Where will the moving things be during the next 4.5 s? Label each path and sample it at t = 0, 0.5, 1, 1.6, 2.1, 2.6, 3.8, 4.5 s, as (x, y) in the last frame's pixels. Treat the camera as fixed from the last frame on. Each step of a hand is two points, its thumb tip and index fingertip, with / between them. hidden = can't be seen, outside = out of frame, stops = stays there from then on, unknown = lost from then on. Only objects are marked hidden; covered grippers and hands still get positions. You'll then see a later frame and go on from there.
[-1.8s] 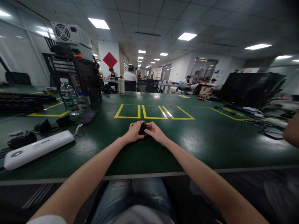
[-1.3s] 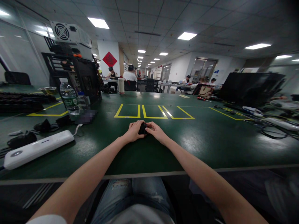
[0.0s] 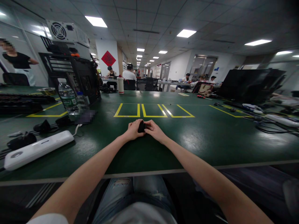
small black container: (141, 127) (141, 127) (141, 127) (143, 125) (153, 120) hidden (99, 135) (101, 117)
small black lid: hidden (145, 126) (148, 127) (153, 127) (167, 123) (152, 130) (102, 133) hidden
left hand: (145, 133)/(144, 122) (144, 133)/(144, 122) (145, 132)/(142, 123) (146, 130)/(144, 121) (159, 124)/(152, 117) unknown
right hand: (145, 129)/(144, 124) (145, 128)/(143, 123) (150, 129)/(148, 124) (151, 129)/(152, 123) (166, 125)/(167, 120) (154, 137)/(152, 125) (101, 138)/(103, 131) (100, 119)/(102, 115)

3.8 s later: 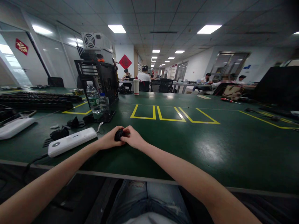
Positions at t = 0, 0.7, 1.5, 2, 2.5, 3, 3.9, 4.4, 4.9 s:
small black container: (119, 135) (120, 117) (151, 127) (154, 136) (154, 136) (157, 138) stops
left hand: (124, 142)/(125, 128) (120, 121)/(122, 110) (154, 133)/(154, 121) (158, 145)/(160, 128) (158, 145)/(160, 128) (163, 147)/(164, 129) (159, 146)/(163, 131) stops
right hand: (121, 139)/(122, 131) (119, 119)/(121, 115) (152, 124)/(151, 121) (159, 136)/(158, 131) (159, 139)/(158, 133) (162, 137)/(161, 133) (162, 143)/(162, 135) (162, 142)/(162, 136) (161, 139)/(162, 135)

